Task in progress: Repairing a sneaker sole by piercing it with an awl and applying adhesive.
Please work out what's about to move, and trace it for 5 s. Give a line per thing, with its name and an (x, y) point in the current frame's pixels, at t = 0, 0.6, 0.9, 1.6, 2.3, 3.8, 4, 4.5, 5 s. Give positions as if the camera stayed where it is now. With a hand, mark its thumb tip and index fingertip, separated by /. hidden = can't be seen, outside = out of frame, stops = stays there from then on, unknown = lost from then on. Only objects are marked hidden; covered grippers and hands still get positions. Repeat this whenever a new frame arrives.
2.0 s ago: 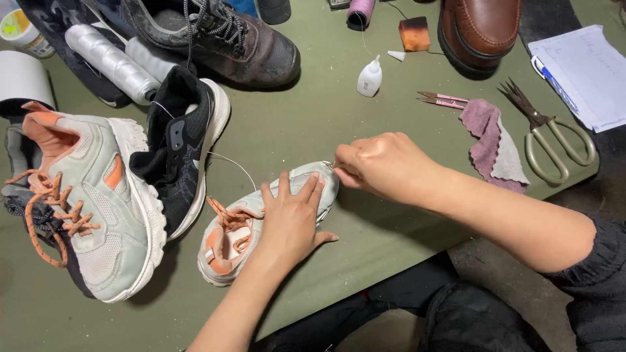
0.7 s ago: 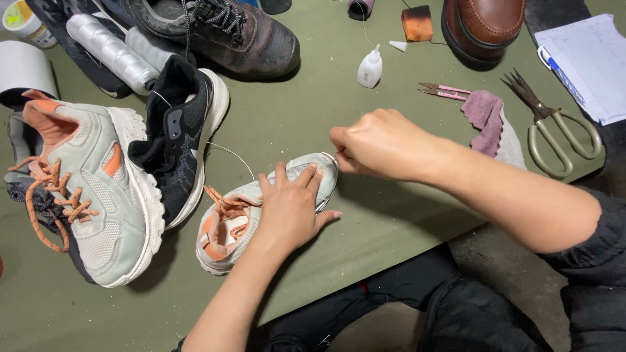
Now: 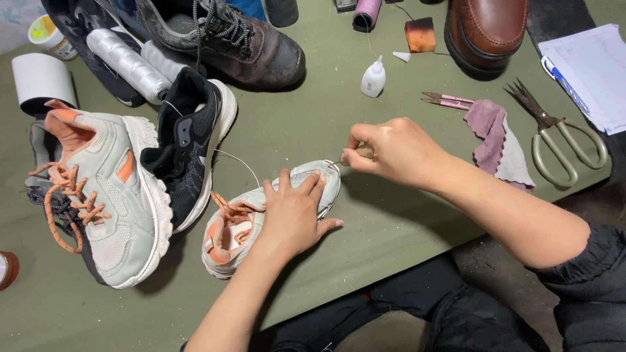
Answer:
pale green sneaker with orange laces: (264, 217) (263, 217) (262, 217) (269, 208) (317, 249) (229, 190) (227, 187) (231, 185) (233, 182)
wooden-handled awl: (352, 156) (339, 162) (385, 136) (423, 133) (434, 143) stops
small white glue bottle: (373, 78) (373, 78) (373, 78) (373, 78) (373, 78) (359, 138) (358, 147) (357, 153) (353, 153)
left hand: (339, 223)/(319, 182) (340, 222)/(319, 180) (336, 222)/(318, 181) (298, 221)/(319, 179) (330, 236)/(320, 189) (280, 188)/(280, 168) (282, 179)/(280, 172) (299, 178)/(287, 175) (300, 179)/(284, 175)
right hand: (350, 153)/(358, 152) (340, 151)/(351, 156) (382, 133)/(390, 134) (419, 122)/(427, 100) (287, 197)/(282, 156) (371, 151)/(366, 132) (368, 153)/(362, 137) (363, 160)/(361, 145) (360, 160)/(357, 145)

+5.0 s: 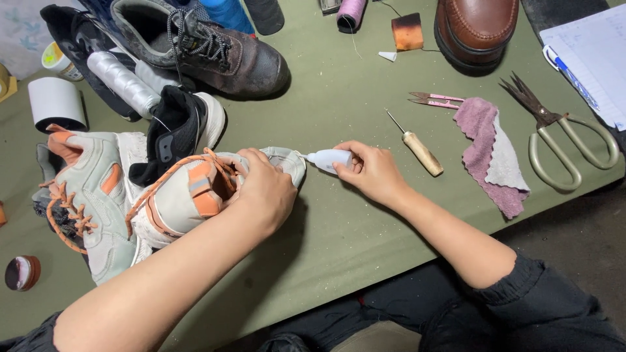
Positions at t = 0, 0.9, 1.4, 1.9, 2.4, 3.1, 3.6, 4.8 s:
pale green sneaker with orange laces: (213, 193) (206, 182) (204, 186) (204, 188) (205, 190) (206, 190) (206, 191) (259, 190)
small white glue bottle: (331, 160) (325, 156) (327, 160) (327, 164) (328, 166) (327, 166) (329, 163) (361, 64)
left hand: (279, 187)/(266, 184) (269, 182)/(257, 183) (271, 184)/(257, 185) (272, 183)/(259, 185) (272, 185)/(260, 182) (273, 184)/(259, 184) (274, 183)/(264, 184) (236, 211)/(228, 226)
right hand: (338, 168)/(337, 151) (326, 161)/(326, 146) (327, 167)/(328, 151) (326, 171)/(328, 156) (329, 174)/(330, 159) (327, 173)/(330, 163) (328, 172)/(330, 159) (366, 83)/(369, 63)

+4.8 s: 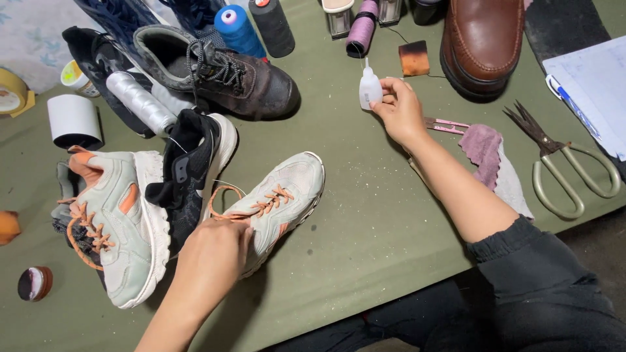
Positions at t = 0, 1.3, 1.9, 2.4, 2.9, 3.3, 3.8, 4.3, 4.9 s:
pale green sneaker with orange laces: (269, 210) (289, 186) (286, 196) (290, 202) (281, 204) (287, 208) (283, 206) (276, 207) (278, 213)
wooden-handled awl: (415, 166) (415, 166) (415, 166) (415, 166) (408, 166) (370, 167) (357, 169) (345, 165) (339, 172)
left hand: (247, 231)/(239, 246) (296, 177)/(263, 171) (269, 176)/(287, 183) (265, 223)/(281, 198) (258, 246)/(281, 210) (269, 227)/(294, 211) (243, 226)/(280, 204) (231, 230)/(272, 199) (212, 249)/(275, 213)
right hand: (374, 106)/(377, 87) (348, 155)/(336, 137) (341, 144)/(331, 132) (324, 133)/(306, 129) (395, 186)/(415, 158) (379, 181)/(371, 154) (365, 182)/(359, 164) (354, 177)/(350, 157) (342, 185)/(358, 175)

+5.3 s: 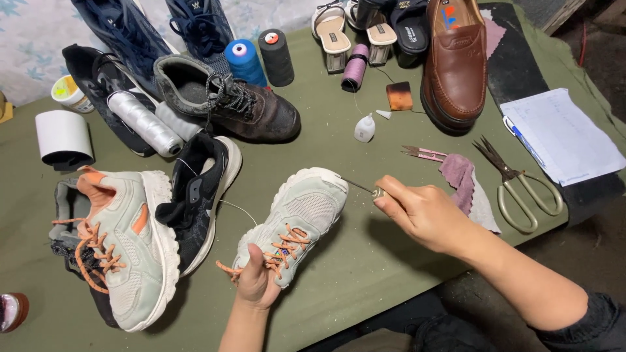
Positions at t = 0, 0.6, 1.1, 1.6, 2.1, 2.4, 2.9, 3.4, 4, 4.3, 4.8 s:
pale green sneaker with orange laces: (293, 228) (297, 229) (290, 235) (281, 227) (285, 234) (290, 239) (294, 244) (286, 247) (295, 245) (297, 245) (297, 228)
wooden-handled awl: (379, 194) (378, 200) (373, 208) (379, 175) (352, 185) (347, 188) (364, 198) (372, 211) (372, 210) (377, 212) (382, 200)
left hand: (251, 244)/(290, 218) (262, 252)/(294, 222) (265, 264)/(295, 232) (227, 222)/(275, 204) (226, 244)/(278, 215) (231, 255)/(281, 225) (252, 271)/(290, 233) (281, 277)/(297, 254) (280, 268)/(305, 247) (279, 267)/(301, 243) (295, 202)/(307, 207)
right hand: (381, 202)/(385, 198) (380, 210)/(394, 204) (374, 218)/(388, 210) (381, 179)/(383, 188) (352, 183)/(376, 199) (347, 188)/(371, 198) (360, 204)/(383, 203) (373, 210)/(391, 224) (374, 207)/(392, 222) (377, 212)/(392, 224) (384, 196)/(382, 215)

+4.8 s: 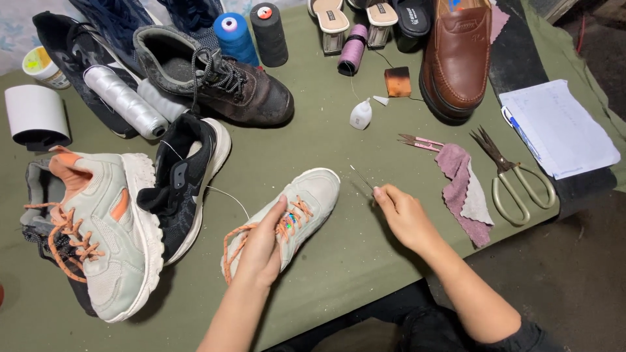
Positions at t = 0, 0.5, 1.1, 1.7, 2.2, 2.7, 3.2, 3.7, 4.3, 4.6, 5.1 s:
pale green sneaker with orange laces: (288, 220) (294, 216) (290, 212) (289, 215) (284, 222) (272, 222) (280, 218) (283, 217) (286, 203) (290, 223) (288, 235)
wooden-handled awl: (376, 193) (374, 195) (360, 194) (391, 190) (403, 199) (397, 195) (396, 200) (390, 193) (397, 194) (388, 198) (365, 212)
left hand: (286, 194)/(298, 198) (302, 257)/(262, 211) (298, 242)/(257, 197) (303, 248)/(275, 241) (269, 222)/(254, 225) (245, 224)/(239, 229) (281, 239)/(268, 231) (285, 239)/(262, 231) (275, 228)/(274, 234) (303, 258)/(283, 243) (299, 254)/(278, 235)
right hand: (377, 189)/(375, 207) (368, 198)/(363, 187) (356, 196)/(349, 186) (389, 199)/(394, 186) (398, 212)/(402, 188) (389, 202)/(396, 187) (383, 203)/(385, 207) (386, 200)/(386, 195) (386, 199)/(382, 193) (377, 201)/(375, 200) (354, 220)/(354, 215)

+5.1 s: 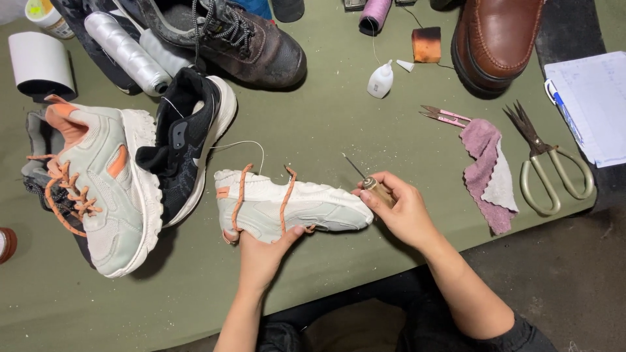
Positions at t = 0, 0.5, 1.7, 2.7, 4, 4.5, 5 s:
pale green sneaker with orange laces: (290, 204) (298, 146) (273, 136) (305, 170) (307, 193) (311, 196) (290, 199)
wooden-handled awl: (374, 187) (398, 177) (393, 171) stops
left hand: (299, 225)/(280, 204) (261, 130)/(272, 136) (269, 184)/(267, 176) (280, 225)/(300, 218) (305, 211)/(306, 185) (302, 210)/(311, 183) (275, 223)/(288, 206)
right hand: (361, 194)/(361, 189) (396, 183)/(397, 168) (390, 181)/(396, 156) (335, 167)/(315, 145) (320, 184)/(313, 158) (324, 186)/(317, 161) (394, 179)/(402, 167)

